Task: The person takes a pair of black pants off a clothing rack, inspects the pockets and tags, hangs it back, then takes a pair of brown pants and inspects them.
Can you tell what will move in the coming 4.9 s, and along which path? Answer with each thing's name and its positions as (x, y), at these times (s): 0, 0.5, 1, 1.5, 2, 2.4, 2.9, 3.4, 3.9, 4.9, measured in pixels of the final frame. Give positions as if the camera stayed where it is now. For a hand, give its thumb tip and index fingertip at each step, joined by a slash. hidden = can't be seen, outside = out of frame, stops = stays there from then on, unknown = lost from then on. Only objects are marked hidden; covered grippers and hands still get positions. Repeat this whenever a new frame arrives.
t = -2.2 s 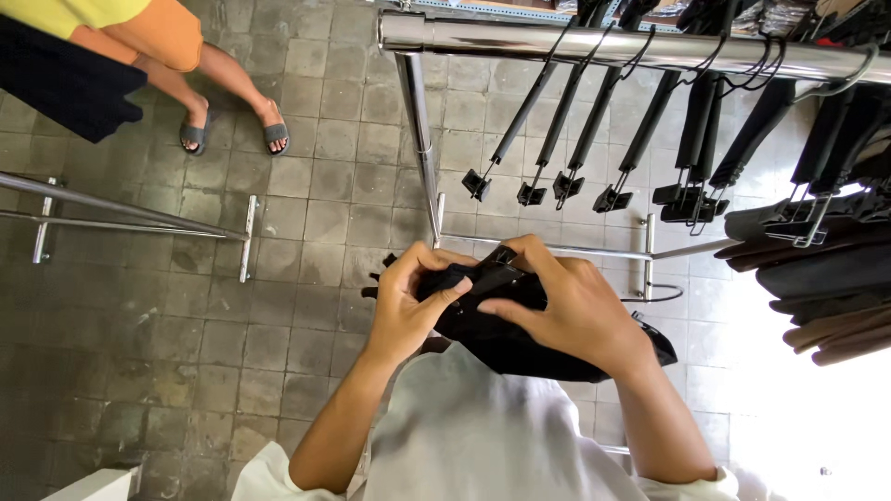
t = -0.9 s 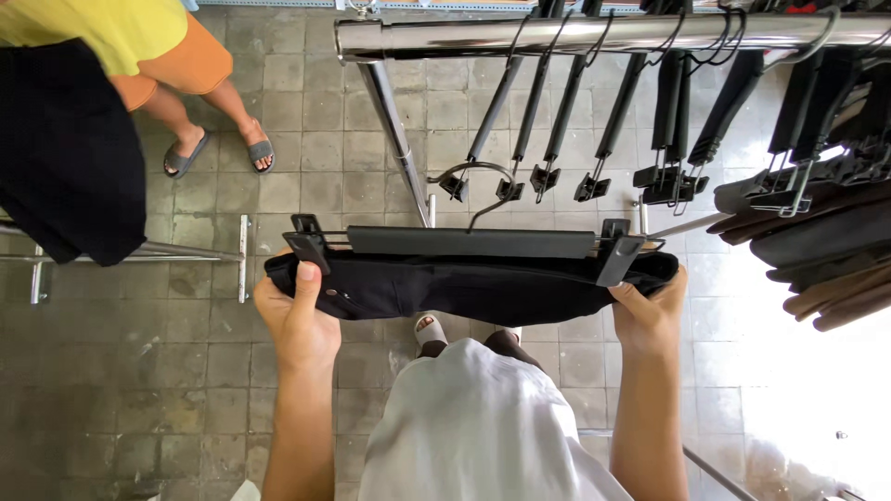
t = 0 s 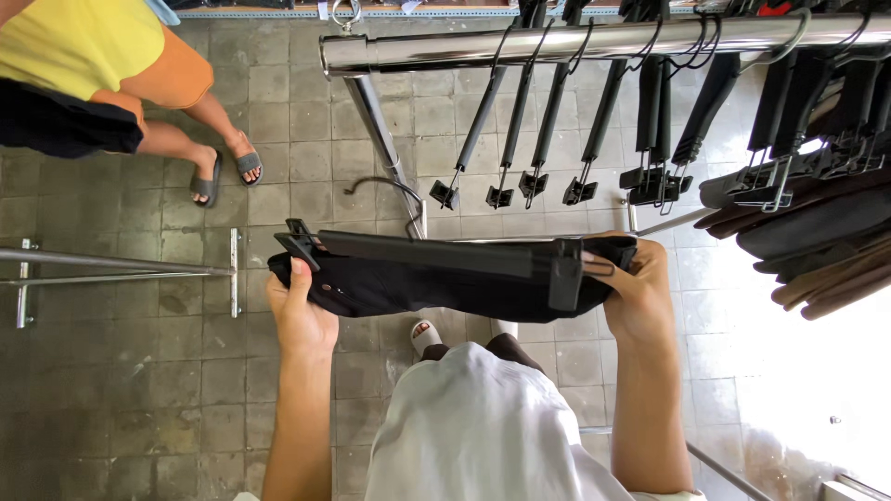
black pants: (448, 289) (447, 286) (472, 295) (490, 302) (497, 289) (501, 282) (507, 303) (521, 295) (520, 292) (497, 314)
black clip hanger: (432, 252) (427, 242) (437, 271) (393, 300) (393, 306) (390, 304) (389, 307) (392, 313) (391, 332) (392, 321)
left hand: (299, 260)/(308, 265) (310, 266)/(309, 274) (486, 312)/(457, 254) (474, 326)/(475, 292) (498, 367)/(479, 301) (480, 367)/(470, 294) (495, 311)/(472, 273) (521, 308)/(498, 286) (523, 318)/(500, 304) (538, 335)/(515, 293)
right hand: (578, 260)/(579, 259) (537, 285)/(555, 260) (489, 314)/(497, 288) (509, 345)/(501, 298) (528, 301)/(523, 288) (547, 293)/(542, 281) (565, 283)/(566, 274) (572, 291)/(573, 282) (582, 297)/(593, 296) (538, 361)/(546, 293)

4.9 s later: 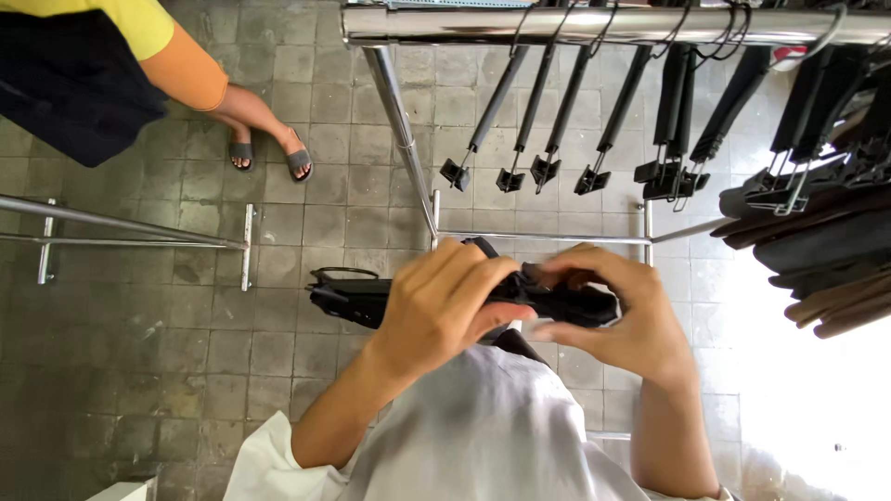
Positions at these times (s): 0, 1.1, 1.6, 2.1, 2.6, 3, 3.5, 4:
black pants: (494, 292) (446, 293) (449, 290) (483, 253) (455, 132) (442, 124) (442, 129) (404, 191)
black clip hanger: (390, 289) (456, 257) (467, 234) (504, 207) (473, 92) (452, 93) (426, 92) (401, 89)
left hand: (533, 313)/(514, 272) (337, 212)/(338, 212) (380, 154)/(384, 128) (428, 225)/(444, 209) (398, 224)/(416, 197) (417, 247)/(411, 196) (422, 243)/(400, 207) (470, 277)/(433, 265)
right hand: (532, 343)/(546, 276) (485, 342)/(463, 310) (446, 325)/(466, 338) (467, 275)/(465, 285) (429, 154)/(443, 156) (426, 154)/(434, 150) (412, 186)/(426, 156) (618, 312)/(613, 312)

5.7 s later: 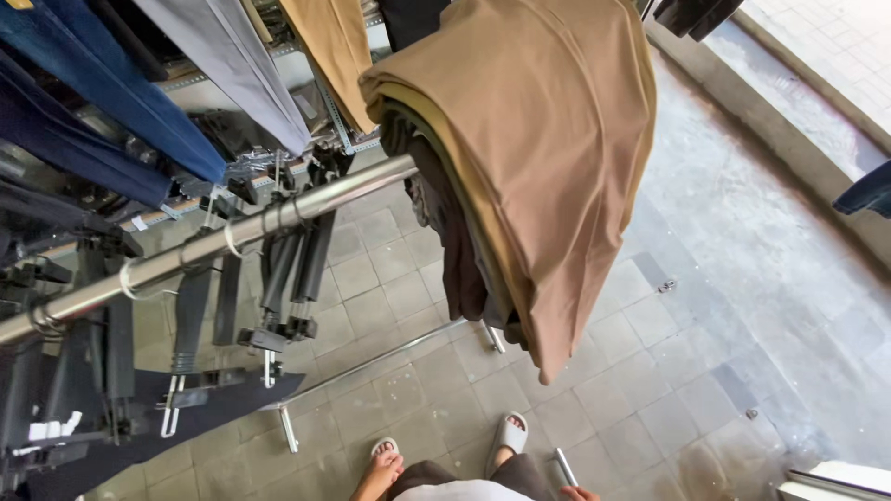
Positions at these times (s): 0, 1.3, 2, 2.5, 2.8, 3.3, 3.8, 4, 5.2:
left hand: (413, 451)/(414, 460) (521, 272)/(498, 248) (521, 200)/(504, 196) (459, 191)/(470, 150) (423, 217)/(469, 164) (483, 169)/(468, 184) (493, 189)/(483, 232) (512, 176)/(500, 202) (492, 174)/(464, 193)
right hand: (560, 486)/(547, 484) (626, 201)/(632, 167) (623, 154)/(588, 153) (599, 167)/(585, 136) (615, 174)/(601, 151) (603, 236)/(586, 216) (586, 155)/(579, 126) (598, 160)/(592, 126) (614, 197)/(614, 185)

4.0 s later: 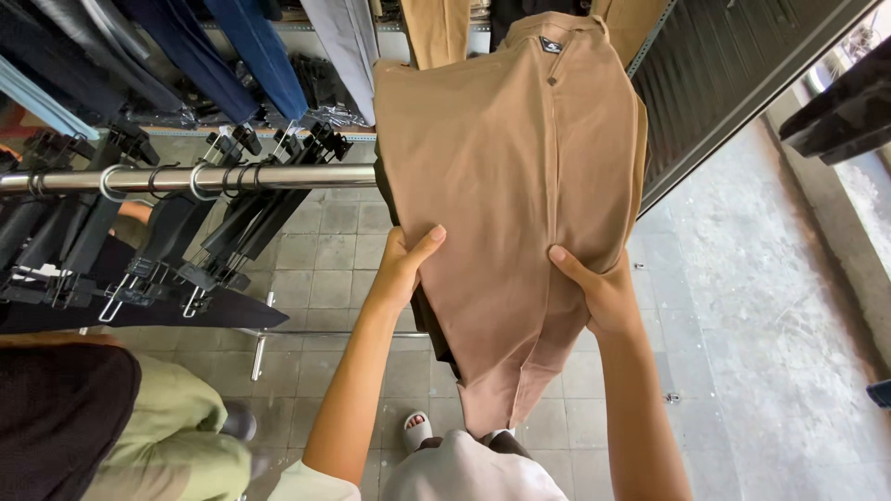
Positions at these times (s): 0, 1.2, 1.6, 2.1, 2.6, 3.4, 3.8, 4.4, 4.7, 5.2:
light brown pants: (508, 209) (512, 217) (517, 221) (517, 235) (524, 248) (518, 282) (517, 291) (499, 325) (476, 338) (442, 343)
left hand: (453, 229)/(436, 249) (436, 219)/(420, 225) (465, 242)/(447, 268) (462, 231)/(450, 254) (451, 237)/(441, 251) (447, 281)/(434, 251) (435, 282)/(431, 257) (433, 298)/(388, 267) (434, 345)/(408, 320) (501, 430)/(441, 330)
right hand: (546, 250)/(564, 214) (565, 292)/(576, 280) (606, 261)/(605, 257) (589, 299)/(590, 298) (598, 289)/(606, 278) (611, 291)/(611, 270) (609, 302)/(619, 269) (574, 357)/(576, 321) (532, 363)/(518, 352) (463, 423)/(458, 362)

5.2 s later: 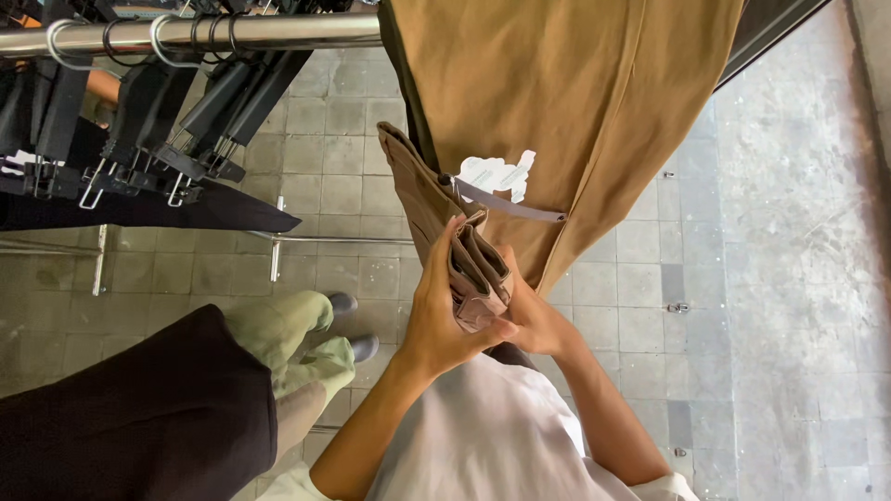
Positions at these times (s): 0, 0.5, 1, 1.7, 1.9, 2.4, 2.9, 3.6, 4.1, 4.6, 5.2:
light brown pants: (457, 244) (427, 242) (379, 248) (352, 268) (341, 260) (299, 268) (192, 283) (120, 276) (84, 281) (29, 306) (63, 296)
left hand: (520, 333)/(456, 227) (474, 318)/(430, 227) (412, 313)/(382, 235) (322, 313)/(308, 270) (245, 310)/(266, 289) (225, 293)/(215, 286) (181, 302)/(176, 310) (137, 304)/(141, 311) (88, 301)/(82, 301) outside/(36, 313) (77, 295)/(110, 315)
right hand: (479, 325)/(473, 263) (473, 316)/(456, 277) (399, 343)/(398, 286) (396, 293)/(403, 267) (417, 259)/(419, 246) (351, 258)/(351, 277) (261, 278)/(256, 286) (186, 283)/(197, 275) (143, 302)/(145, 303) (71, 305)/(76, 307) (72, 328)/(89, 331)

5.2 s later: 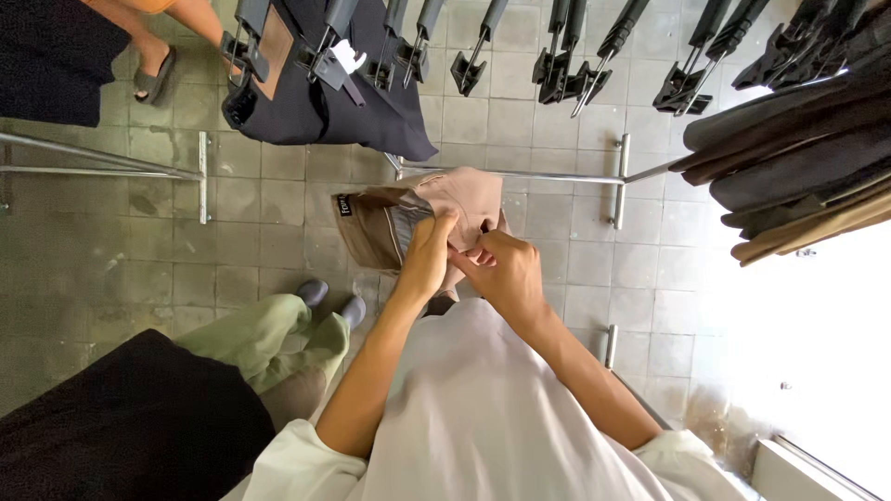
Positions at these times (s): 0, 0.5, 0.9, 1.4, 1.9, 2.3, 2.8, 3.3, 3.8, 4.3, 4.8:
light brown pants: (432, 223) (424, 226) (421, 235) (426, 230) (408, 220) (396, 221) (427, 246) (443, 237) (448, 225) (501, 238) (520, 246)
left hand: (456, 223)/(462, 246) (491, 248)/(483, 259) (445, 230)/(448, 255) (441, 240)/(441, 267) (453, 275)/(433, 284) (443, 290)/(423, 298) (403, 303)/(377, 317) (340, 275)/(339, 287) (353, 267)/(342, 193) (425, 344)/(438, 258) (433, 265)/(444, 207)
right hand: (454, 260)/(475, 263) (476, 244)/(473, 246) (479, 238)/(478, 246) (496, 229)/(497, 238) (516, 251)/(503, 233) (483, 237)/(429, 219) (477, 261)/(481, 230) (555, 251)/(564, 245) (538, 274)/(545, 279) (580, 279)/(589, 283) (634, 283)/(625, 249)

